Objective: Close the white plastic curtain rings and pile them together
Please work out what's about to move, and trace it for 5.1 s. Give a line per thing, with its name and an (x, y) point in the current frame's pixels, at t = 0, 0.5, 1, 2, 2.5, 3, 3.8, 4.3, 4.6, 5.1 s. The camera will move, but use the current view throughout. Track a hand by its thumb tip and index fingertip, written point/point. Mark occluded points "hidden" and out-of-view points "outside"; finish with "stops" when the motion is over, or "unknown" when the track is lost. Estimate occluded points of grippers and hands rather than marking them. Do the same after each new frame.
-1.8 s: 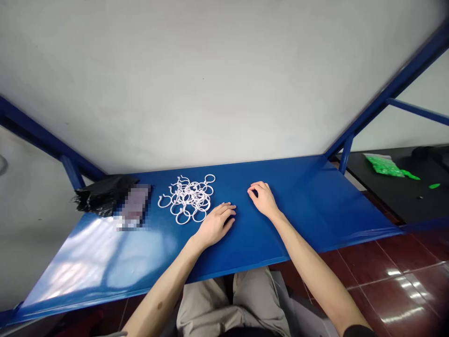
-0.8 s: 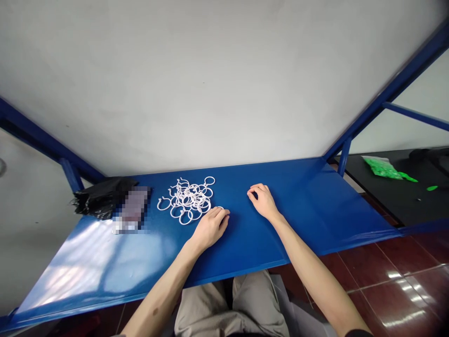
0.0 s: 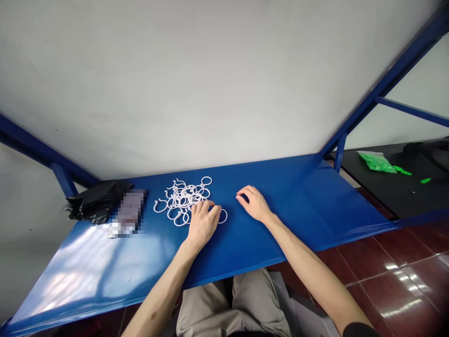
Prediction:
white plastic curtain ring: (221, 216) (224, 208) (225, 207) (227, 204) (255, 191) (261, 189) stops
white plastic curtain ring: hidden hidden hidden hidden hidden (220, 211) (226, 211) (224, 215) (226, 212) (249, 190)
left hand: (218, 210)/(220, 209) (220, 209)/(218, 203) (219, 208)/(220, 207) (219, 208)/(219, 205) (199, 202)/(197, 200) (215, 206)/(214, 208) (222, 210)/(223, 210) (221, 212)/(222, 217) (221, 210)/(222, 209) (200, 205)/(203, 199)
right hand: (239, 197)/(237, 196) (229, 206)/(223, 201) (228, 207)/(224, 205) (230, 204)/(227, 204) (257, 187)/(256, 186) (227, 208)/(229, 199) (228, 208)/(225, 208) (226, 213)/(223, 214) (227, 208)/(223, 208) (253, 187)/(248, 183)

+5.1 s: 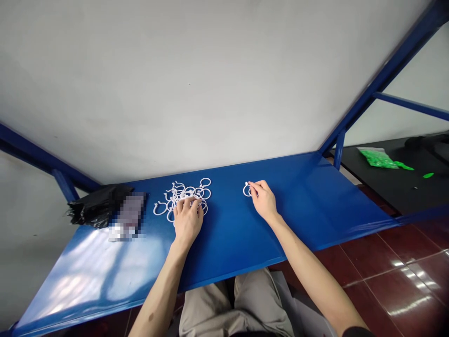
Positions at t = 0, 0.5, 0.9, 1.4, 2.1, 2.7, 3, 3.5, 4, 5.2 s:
white plastic curtain ring: hidden (206, 209) (220, 217) (223, 210) (224, 214) (258, 189) stops
white plastic curtain ring: hidden hidden (206, 193) (206, 193) (206, 193) (214, 201) (224, 206) (226, 207) (223, 214) (253, 190)
left hand: (199, 207)/(202, 201) (203, 205)/(203, 203) (219, 212)/(218, 207) (217, 207)/(219, 206) (220, 211)/(223, 208) (212, 207)/(215, 206) (216, 211)/(222, 211) (222, 212)/(221, 210) (219, 212)/(223, 212) (196, 202)/(196, 199)
right hand: (251, 187)/(247, 183) (256, 184)/(253, 181) (224, 213)/(221, 212) (227, 208)/(222, 204) (226, 212)/(221, 212) (256, 185)/(255, 181) (232, 203)/(229, 197) (231, 205)/(228, 205) (226, 212)/(221, 213) (251, 187)/(247, 184)

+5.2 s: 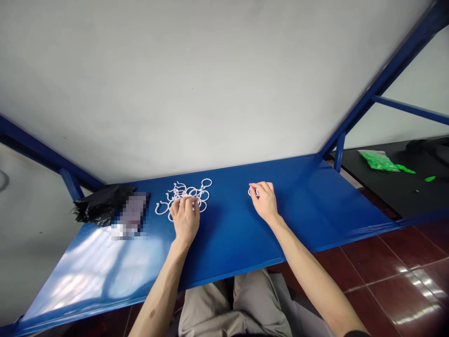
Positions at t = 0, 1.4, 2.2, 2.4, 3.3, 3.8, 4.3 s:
white plastic curtain ring: hidden (227, 210) (229, 219) (230, 212) (257, 191) stops
left hand: (197, 202)/(197, 199) (224, 212)/(224, 207) (223, 217)/(228, 216) (222, 212)/(224, 204) (218, 213)/(224, 213) (219, 210)/(220, 207) (221, 211)/(222, 207)
right hand: (251, 188)/(248, 185) (228, 207)/(229, 207) (228, 215)/(228, 219) (234, 207)/(231, 207) (226, 205)/(224, 200) (226, 208)/(224, 209) (228, 208)/(225, 209)

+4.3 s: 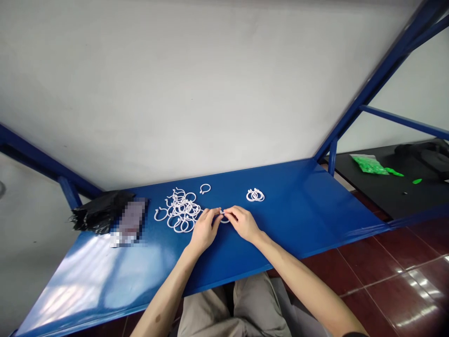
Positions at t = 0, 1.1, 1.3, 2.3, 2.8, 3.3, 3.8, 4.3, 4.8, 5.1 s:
white plastic curtain ring: (224, 216) (260, 192) hidden hidden hidden hidden hidden hidden hidden hidden
white plastic curtain ring: hidden hidden hidden (226, 217) (230, 214) (224, 218) (234, 205) (249, 196) (243, 197) (243, 197)
left hand: (220, 216)/(221, 211) (193, 208)/(193, 202) (196, 208)/(195, 202) (219, 217)/(219, 215) (212, 213)/(212, 213) (218, 216)/(221, 217) (218, 216)/(216, 210) (217, 217)/(219, 216) (218, 217)/(221, 218) (218, 213)/(219, 211)
right hand: (226, 213)/(224, 214) (264, 187)/(262, 187) (253, 194)/(250, 192) (228, 212)/(224, 212) (232, 208)/(227, 209) (225, 216)/(223, 218) (237, 200)/(233, 199) (254, 186)/(253, 187) (224, 220)/(219, 215) (225, 213)/(223, 208)

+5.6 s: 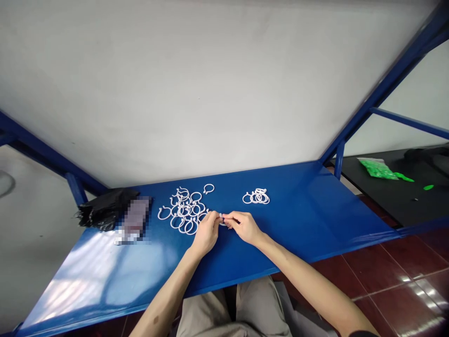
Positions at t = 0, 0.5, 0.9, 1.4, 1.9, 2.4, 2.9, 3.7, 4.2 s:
white plastic curtain ring: (223, 221) (227, 212) (257, 195) hidden hidden hidden hidden hidden hidden
white plastic curtain ring: (209, 188) (209, 188) (209, 188) (222, 205) (228, 213) (225, 218) (226, 219) (251, 196) hidden
white plastic curtain ring: hidden hidden hidden hidden hidden hidden hidden (217, 210) (227, 216)
left hand: (219, 217)/(221, 222) (220, 215)/(221, 213) (213, 196)/(211, 189) (219, 208)/(221, 210) (224, 215)/(224, 214) (222, 215)/(223, 218) (224, 216)/(225, 217) (219, 216)/(219, 219) (227, 218)/(225, 212)
right hand: (225, 219)/(221, 221) (230, 210)/(228, 208) (256, 191)/(254, 188) (232, 212)/(227, 202) (231, 211)/(233, 208) (229, 217)/(225, 217) (230, 216)/(225, 215) (244, 201)/(240, 199) (231, 212)/(226, 211)

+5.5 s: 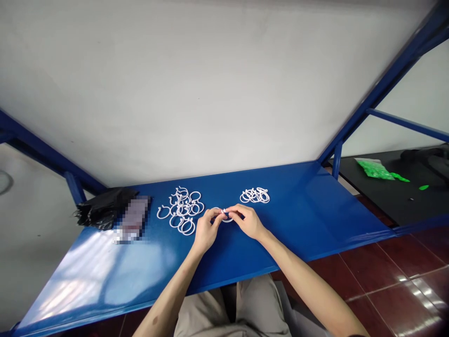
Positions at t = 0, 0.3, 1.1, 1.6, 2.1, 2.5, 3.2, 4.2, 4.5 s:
white plastic curtain ring: (227, 215) (227, 218) (259, 194) hidden hidden hidden hidden hidden hidden
white plastic curtain ring: (220, 215) (220, 215) (219, 212) (222, 216) (225, 217) (225, 218) (261, 193) hidden hidden
left hand: (223, 214)/(225, 214) (224, 216)/(224, 220) (217, 217)/(218, 214) (219, 213)/(221, 212) (222, 213)/(223, 213) (223, 216)/(224, 219) (202, 212)/(198, 209) (228, 219)/(228, 213) (222, 213)/(220, 208)
right hand: (230, 213)/(226, 212) (230, 216)/(230, 220) (257, 194)/(254, 191) (245, 201)/(242, 198) (229, 215)/(225, 210) (229, 217)/(226, 220) (259, 193)/(256, 191) (231, 212)/(229, 208) (229, 214)/(227, 213)

